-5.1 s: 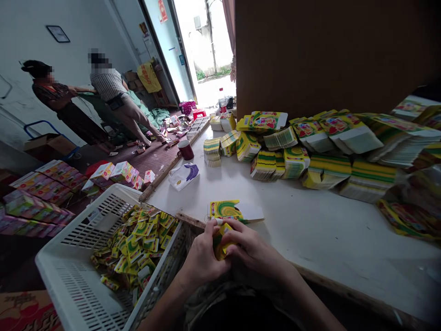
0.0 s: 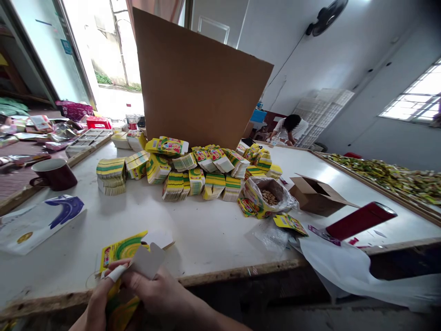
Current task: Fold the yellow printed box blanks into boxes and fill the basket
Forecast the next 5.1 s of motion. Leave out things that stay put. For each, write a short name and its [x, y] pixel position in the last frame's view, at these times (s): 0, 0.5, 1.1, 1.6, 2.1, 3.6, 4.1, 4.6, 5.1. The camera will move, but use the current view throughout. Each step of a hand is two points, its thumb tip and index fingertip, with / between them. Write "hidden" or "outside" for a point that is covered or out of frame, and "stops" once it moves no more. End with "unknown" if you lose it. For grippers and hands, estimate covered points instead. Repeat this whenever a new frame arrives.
yellow printed box blank: [126, 291] [109, 296] [109, 303] hidden hidden hidden hidden hidden hidden
yellow printed box blank: [130, 249] [130, 249] [130, 249] [121, 255] [122, 252] [98, 293] outside [108, 310] [108, 324]
right hand: [117, 278]/[104, 269] [114, 308]/[103, 273] [111, 321]/[108, 309] [146, 251]/[141, 239] [147, 254]/[141, 240] [94, 327]/[103, 298] [132, 314]/[118, 320] [134, 283]/[141, 243] [107, 324]/[107, 278]

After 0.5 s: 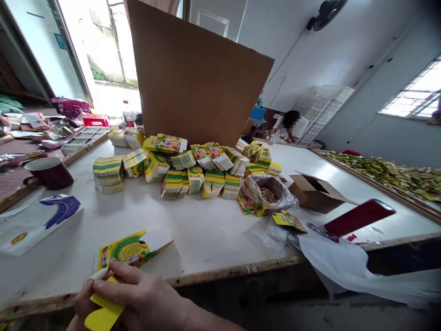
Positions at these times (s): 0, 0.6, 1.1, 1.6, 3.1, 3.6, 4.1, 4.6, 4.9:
yellow printed box blank: [128, 250] [128, 250] [120, 256] [120, 252] [95, 296] outside [106, 312] [105, 326] [114, 310]
right hand: [112, 311]/[100, 275] [109, 324]/[106, 312] [145, 251]/[140, 239] [146, 253]/[140, 240] [90, 330]/[100, 300] [131, 316]/[116, 321] [132, 285]/[140, 244] [105, 327]/[105, 279] [131, 299]/[113, 273]

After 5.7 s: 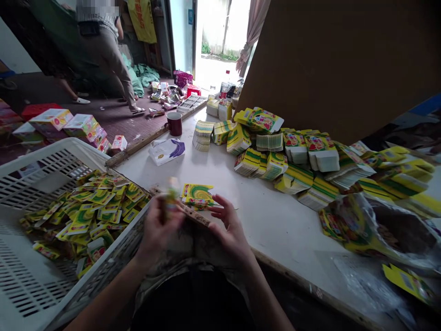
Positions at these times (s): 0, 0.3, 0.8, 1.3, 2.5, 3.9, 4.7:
yellow printed box blank: [200, 195] [200, 193] [202, 193] [185, 217] [198, 224] [199, 223] hidden
left hand: [179, 209]/[176, 197] [143, 190]/[158, 190] [198, 215]/[202, 214] [178, 202]/[189, 201] [206, 244]/[200, 208] [202, 240]/[200, 215] [184, 208]/[186, 198]
right hand: [208, 222]/[216, 196] [214, 203]/[212, 189] [216, 204]/[218, 189] [194, 238]/[201, 216] [211, 227]/[226, 198] [202, 234]/[206, 205] [209, 208]/[216, 194]

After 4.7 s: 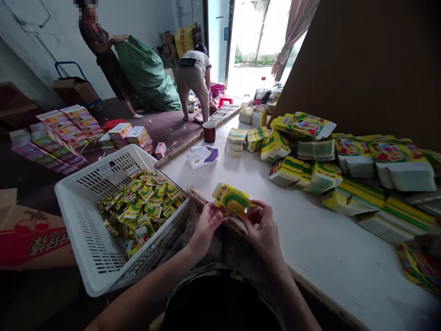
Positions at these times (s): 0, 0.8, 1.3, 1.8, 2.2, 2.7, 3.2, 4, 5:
yellow printed box blank: [234, 200] [214, 221] [235, 223] [235, 231] [243, 238] [239, 236] [242, 234] hidden hidden
left hand: [221, 210]/[221, 202] [205, 205]/[218, 211] [229, 221]/[230, 215] [241, 259]/[236, 212] [242, 255]/[241, 215] [239, 247]/[237, 216] [239, 250]/[236, 219] [205, 197]/[207, 196] [228, 216]/[228, 203]
right hand: [243, 215]/[251, 202] [216, 247]/[222, 231] [237, 233]/[234, 233] [242, 242]/[235, 238] [247, 225]/[237, 215] [243, 235]/[235, 216] [238, 243]/[233, 239] [248, 215]/[241, 201] [257, 212]/[264, 209]

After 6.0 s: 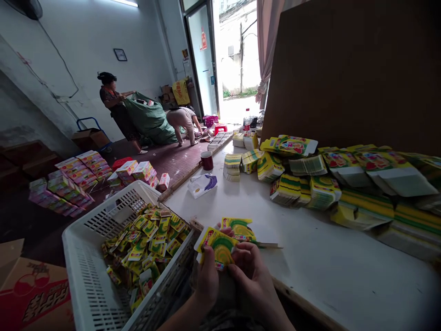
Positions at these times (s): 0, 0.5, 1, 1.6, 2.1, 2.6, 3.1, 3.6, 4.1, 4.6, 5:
yellow printed box blank: [219, 247] [221, 249] [228, 247] [234, 254] [234, 262] [246, 268] [242, 257] [240, 258] [243, 266] hidden hidden
left hand: [207, 242]/[221, 230] [210, 244]/[223, 233] [205, 238]/[225, 230] [226, 239]/[229, 236] [252, 292]/[247, 249] [254, 294]/[246, 251] [244, 277]/[239, 245] [242, 281]/[238, 247] [240, 279]/[239, 254] [204, 227]/[211, 226] [223, 235]/[222, 233]
right hand: [231, 261]/[236, 250] [235, 267]/[238, 245] [231, 263]/[231, 245] [243, 260]/[237, 263] [241, 275]/[231, 255] unknown

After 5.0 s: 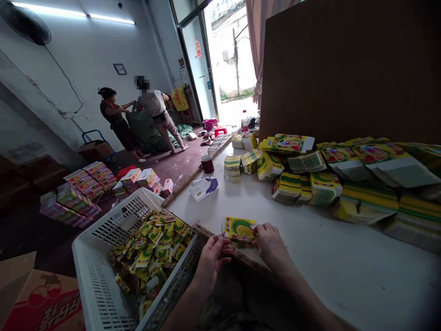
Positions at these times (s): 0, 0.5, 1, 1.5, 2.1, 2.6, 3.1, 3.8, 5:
yellow printed box blank: [240, 228] [242, 229] [252, 223] [219, 250] [231, 246] [235, 248] [241, 242] [239, 255] [239, 246]
left hand: [225, 237]/[225, 236] [233, 247]/[237, 241] [230, 240]/[234, 234] [206, 234]/[218, 230] [220, 235]/[237, 235] [226, 239]/[234, 240] [233, 243]/[242, 243] [231, 242]/[233, 242] [254, 274]/[246, 241]
right hand: [262, 241]/[252, 233] [257, 245]/[258, 243] [263, 244]/[266, 245] [233, 273]/[236, 266] [236, 260]/[235, 250] [243, 249]/[242, 258] [246, 248]/[241, 251] [245, 254]/[243, 263] [255, 252]/[257, 224]

